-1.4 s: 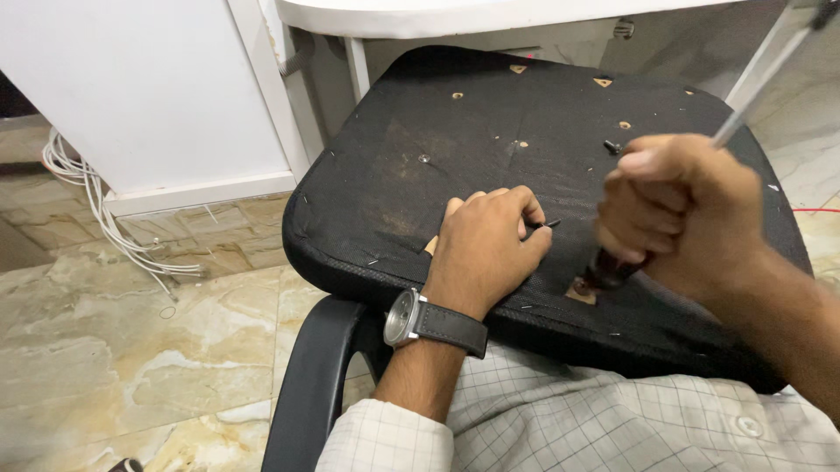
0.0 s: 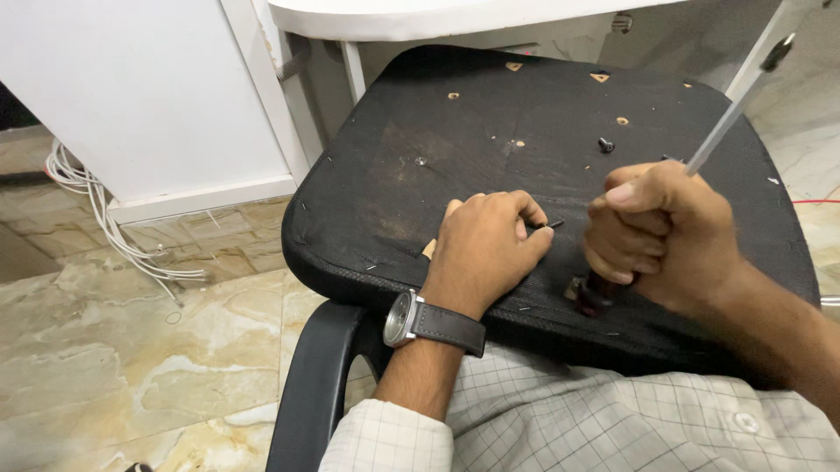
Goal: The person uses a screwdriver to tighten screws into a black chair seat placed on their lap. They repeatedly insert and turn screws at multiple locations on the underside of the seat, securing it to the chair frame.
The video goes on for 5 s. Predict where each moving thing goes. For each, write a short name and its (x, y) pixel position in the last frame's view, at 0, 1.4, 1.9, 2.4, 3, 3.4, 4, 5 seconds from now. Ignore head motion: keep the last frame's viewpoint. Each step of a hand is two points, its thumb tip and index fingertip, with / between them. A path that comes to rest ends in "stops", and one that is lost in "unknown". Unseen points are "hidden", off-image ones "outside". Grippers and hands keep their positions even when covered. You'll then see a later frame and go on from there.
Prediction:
red-handled screwdriver: (682, 177) (714, 166) (689, 178) (681, 180) (699, 136) (699, 139) (697, 134) (618, 173)
right hand: (637, 184)/(682, 213) (643, 183)/(693, 210) (613, 195)/(666, 223) (624, 192)/(677, 223) (643, 147)/(694, 172) (639, 153)/(688, 180) (636, 147)/(685, 170) (583, 151)/(586, 168)

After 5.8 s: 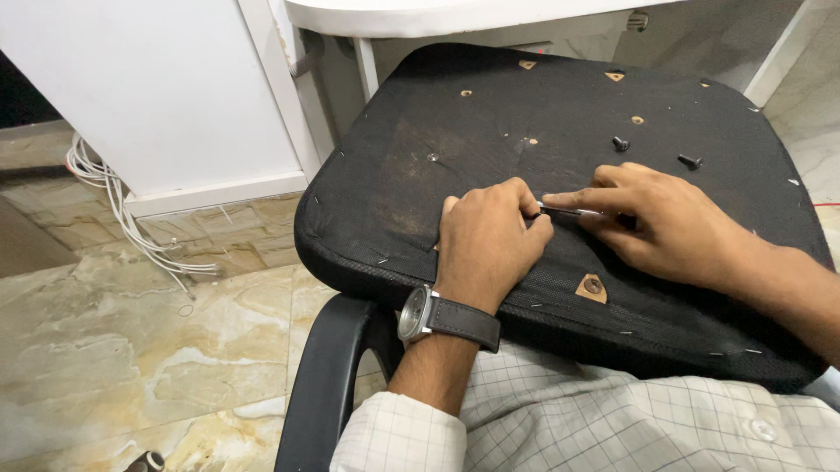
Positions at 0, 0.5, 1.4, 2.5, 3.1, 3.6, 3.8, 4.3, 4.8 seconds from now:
red-handled screwdriver: (643, 223) (642, 216) (648, 218) (649, 221) (653, 219) stops
right hand: (582, 228)/(546, 197) (587, 229)/(549, 190) (598, 231)/(560, 196) (597, 234)/(563, 203) (603, 236)/(573, 204) (612, 237)/(579, 204) (616, 235)/(587, 205) (612, 239)/(588, 209) (609, 237)/(588, 211)

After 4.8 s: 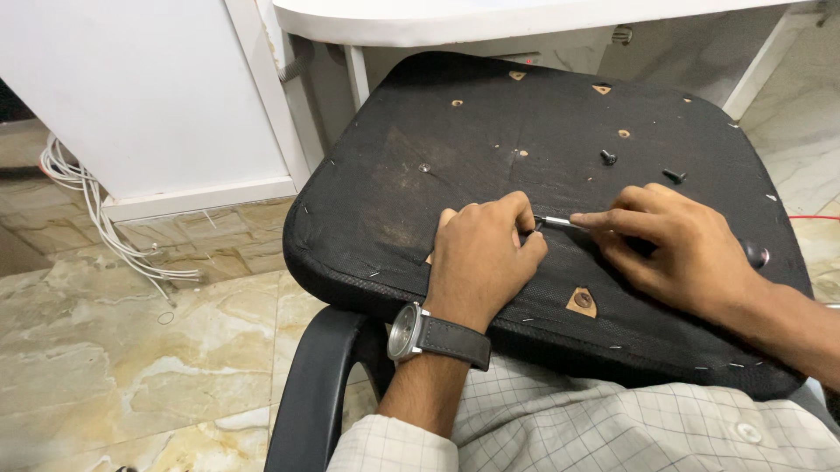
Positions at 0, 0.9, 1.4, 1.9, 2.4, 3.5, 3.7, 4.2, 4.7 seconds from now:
red-handled screwdriver: (648, 237) (648, 237) (746, 171) (742, 227) (762, 227) (728, 230) (720, 234) stops
black screw: (538, 224) (536, 222) (522, 217) (595, 212) (654, 208) (633, 205) (626, 202) hidden hidden
left hand: (539, 238)/(529, 237) (536, 235)/(523, 234) (519, 199)/(502, 219) (667, 192)/(611, 232) (638, 222)/(617, 210) (627, 218)/(620, 198) (622, 212)/(613, 202) (630, 212)/(619, 208) (635, 215)/(619, 214)
right hand: (600, 251)/(581, 224) (606, 247)/(590, 222) (706, 140)/(694, 123) (656, 218)/(641, 198) (672, 202)/(677, 205) (649, 202)/(632, 203) (635, 183)/(631, 197) (637, 193)/(635, 196) (637, 192)/(637, 201)

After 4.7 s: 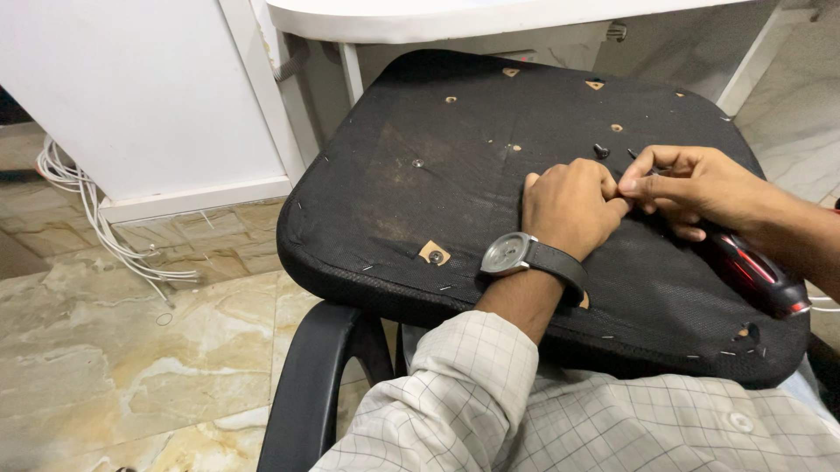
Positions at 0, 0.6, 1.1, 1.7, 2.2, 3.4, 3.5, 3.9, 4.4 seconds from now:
red-handled screwdriver: (713, 231) (707, 231) (716, 218) (731, 116) (713, 101) (704, 110) (700, 104) (676, 105) (684, 102)
left hand: (629, 209)/(613, 209) (622, 206)/(612, 204) (630, 203)/(616, 206) (631, 207)/(616, 204) (629, 206)/(617, 202) (621, 202)/(615, 195) stops
right hand: (632, 186)/(631, 195) (621, 192)/(637, 201) (706, 188)/(675, 181) (691, 154)/(683, 178) (675, 136)/(657, 174) (664, 131)/(643, 162) (660, 129)/(638, 161) (642, 141)/(627, 165) (646, 144)/(633, 161)

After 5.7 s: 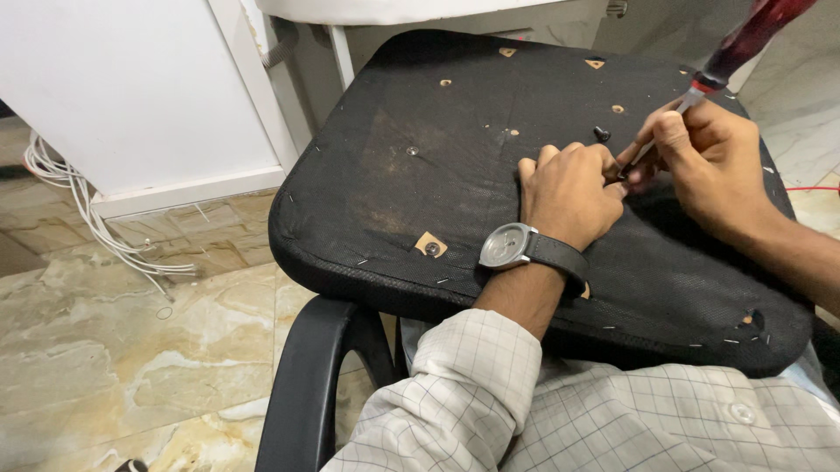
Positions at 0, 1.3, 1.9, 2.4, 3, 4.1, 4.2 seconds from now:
red-handled screwdriver: (709, 81) (688, 82) (674, 81) (664, 70) (685, 80) (694, 81) (696, 78)
right hand: (662, 114)/(645, 137) (639, 141)/(649, 139) (639, 136)/(632, 149) (637, 135)/(632, 145) (638, 141)/(648, 145) (652, 132)/(641, 131) (655, 127)/(641, 130)

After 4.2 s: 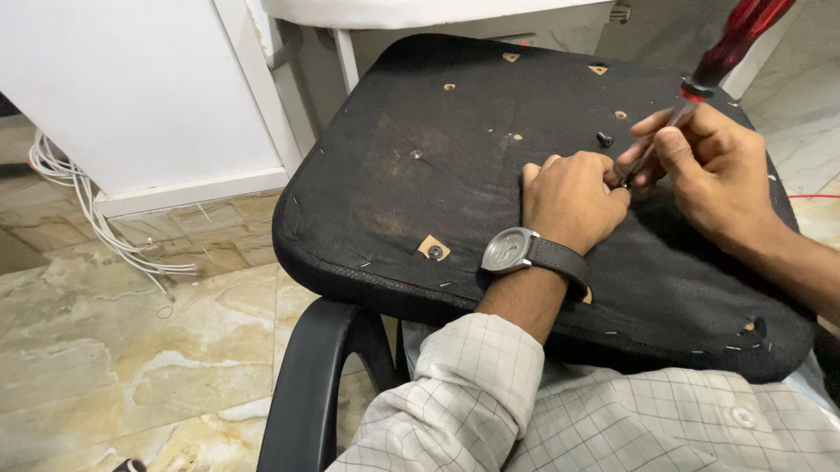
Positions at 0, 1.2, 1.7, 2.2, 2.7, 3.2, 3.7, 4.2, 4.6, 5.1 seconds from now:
red-handled screwdriver: (700, 85) (679, 94) (690, 87) (684, 86) (697, 92) (687, 85) (683, 93) (692, 94) (684, 88) (678, 94)
right hand: (659, 133)/(644, 135) (638, 146)/(650, 152) (652, 130)/(649, 147) (650, 140)/(641, 150) (655, 135)/(639, 148) (654, 137)/(643, 143) (651, 141)/(638, 144) (644, 142)/(643, 146) (651, 136)/(641, 145) (648, 142)/(653, 151)

